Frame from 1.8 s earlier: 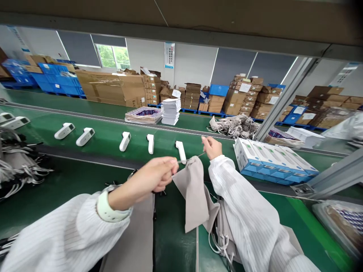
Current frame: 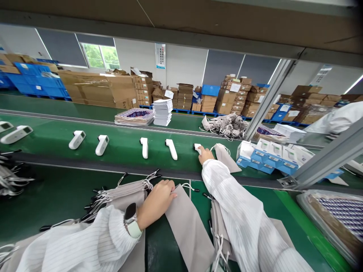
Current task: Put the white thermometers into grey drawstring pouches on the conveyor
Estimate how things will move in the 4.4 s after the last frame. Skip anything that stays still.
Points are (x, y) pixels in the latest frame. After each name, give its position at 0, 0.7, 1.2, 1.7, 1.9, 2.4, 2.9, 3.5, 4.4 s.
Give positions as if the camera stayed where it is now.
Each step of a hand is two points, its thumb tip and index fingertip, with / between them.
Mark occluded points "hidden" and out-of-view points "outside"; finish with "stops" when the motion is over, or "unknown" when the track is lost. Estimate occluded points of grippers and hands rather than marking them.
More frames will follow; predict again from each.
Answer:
white thermometer: (199, 150) (179, 154) hidden hidden hidden hidden hidden hidden hidden
white thermometer: (171, 149) (171, 149) (171, 149) (171, 149) (171, 149) (171, 149) (211, 143) (197, 144) hidden
grey drawstring pouch: (188, 229) (183, 215) (163, 197) (187, 202) (173, 205) (250, 163) (293, 158) stops
grey drawstring pouch: hidden hidden hidden hidden hidden (165, 226) (180, 224) (180, 225) (187, 206)
left hand: (175, 192)/(173, 195) (178, 175)/(177, 179) (168, 163)/(169, 169) (164, 160)/(165, 176) (163, 166)/(165, 166) (167, 192)/(170, 182) (174, 190)/(177, 189) (176, 184)/(176, 189) (166, 165)/(162, 186)
right hand: (201, 156)/(198, 148) (183, 145)/(183, 140) (179, 153)/(181, 157) (180, 155)/(176, 159) (161, 186)/(156, 172) (223, 149)/(232, 140) (210, 147)/(213, 139) (196, 140)/(204, 123) (193, 141)/(192, 149)

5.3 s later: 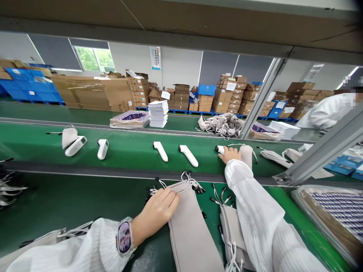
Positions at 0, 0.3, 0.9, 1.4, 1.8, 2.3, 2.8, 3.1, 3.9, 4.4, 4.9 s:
white thermometer: (221, 150) (205, 145) (191, 155) hidden hidden hidden hidden hidden hidden hidden hidden
white thermometer: (189, 156) (189, 156) (189, 156) (189, 156) (189, 156) (189, 156) (226, 136) (217, 145) hidden hidden hidden
white thermometer: (161, 151) (161, 151) (161, 151) (161, 151) (161, 151) (161, 151) (161, 151) (161, 151) (161, 151) (211, 149) (233, 148)
grey drawstring pouch: (192, 229) (187, 227) (179, 229) (185, 201) (195, 183) (256, 163) (272, 160) stops
grey drawstring pouch: hidden hidden hidden (168, 240) (168, 240) (149, 251) (181, 232) (182, 232) (176, 209) (203, 155) (249, 165)
grey drawstring pouch: hidden hidden hidden hidden hidden hidden hidden hidden (183, 262) (183, 262) (185, 231)
left hand: (174, 199)/(178, 197) (174, 192)/(173, 199) (176, 191)/(174, 200) (166, 178)/(161, 188) (170, 193)/(171, 179) (148, 232)/(139, 227) (174, 201)/(179, 197) (173, 202)/(177, 203) (165, 184)/(154, 200) (177, 193)/(175, 191) (173, 200)/(181, 194)
right hand: (222, 154)/(225, 148) (207, 140)/(215, 127) (196, 137)/(198, 132) (195, 143)/(197, 150) (182, 176)/(178, 161) (229, 149)/(232, 141) (229, 141)/(234, 130) (218, 138)/(227, 127) (191, 151)/(193, 156) (204, 146)/(214, 131) (233, 152)/(236, 145)

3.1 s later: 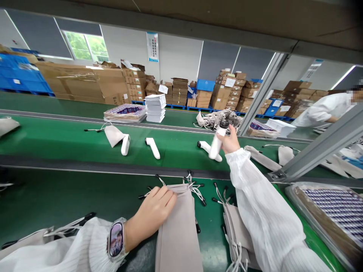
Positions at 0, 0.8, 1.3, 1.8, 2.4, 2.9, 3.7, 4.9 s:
white thermometer: (208, 149) (208, 149) (220, 147) (230, 145) (183, 160) (171, 173) hidden hidden
white thermometer: (153, 147) (153, 147) (153, 147) (153, 147) (153, 147) (153, 147) hidden (166, 174)
grey drawstring pouch: (179, 230) (174, 210) (202, 152) (251, 163) stops
grey drawstring pouch: hidden (180, 262) (180, 262) (182, 229) (182, 234) (161, 231) (202, 154) (230, 158)
left hand: (170, 199)/(174, 200) (162, 182)/(150, 198) (174, 190)/(172, 188) (170, 197)/(178, 191) (174, 192)/(173, 196) (165, 178)/(164, 183) (170, 194)/(178, 189) (166, 180)/(165, 184)
right hand: (217, 134)/(226, 124) (190, 147)/(191, 153) (202, 143)/(213, 127) (230, 148)/(234, 142) (182, 155)/(187, 139) (178, 162)/(184, 174) (204, 144)/(207, 145) (166, 173)/(168, 189)

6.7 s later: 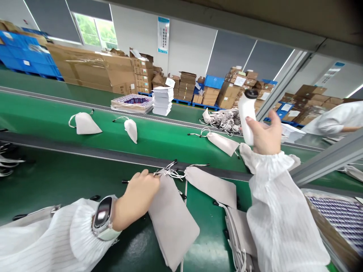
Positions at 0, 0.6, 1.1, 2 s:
white thermometer: hidden (190, 151) (179, 173) hidden
grey drawstring pouch: (172, 218) (180, 228) (159, 226) (211, 148)
left hand: (154, 184)/(156, 188) (180, 189)/(175, 191) (173, 176)/(170, 179) (182, 206)/(184, 199)

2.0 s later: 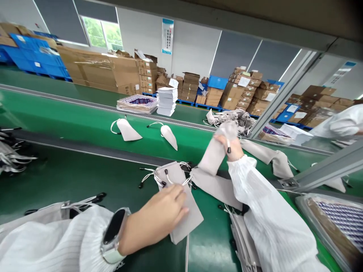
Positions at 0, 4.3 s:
stack of grey pouches: (179, 202) (171, 188)
left hand: (187, 207)/(189, 200) outside
right hand: (212, 142)/(212, 137) (172, 194)/(162, 183)

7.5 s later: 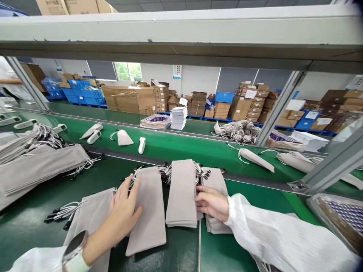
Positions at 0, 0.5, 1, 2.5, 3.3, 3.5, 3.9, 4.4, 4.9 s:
white thermometer: (142, 145) (142, 145) (142, 145) (142, 145) (183, 138) (191, 131) (198, 130) (192, 144) hidden
bundle of grey pouches: (182, 193) (188, 199) stops
grey drawstring pouch: hidden hidden hidden hidden (185, 197) (185, 191) (184, 179) (176, 179) (188, 181)
right hand: (199, 196)/(192, 185) (177, 173)/(178, 157) (180, 177)/(179, 166) (237, 124)/(231, 121) (192, 142)/(198, 132) (199, 135)/(206, 123) (199, 131)/(201, 126) (190, 139)/(188, 154) (209, 140)/(207, 147)

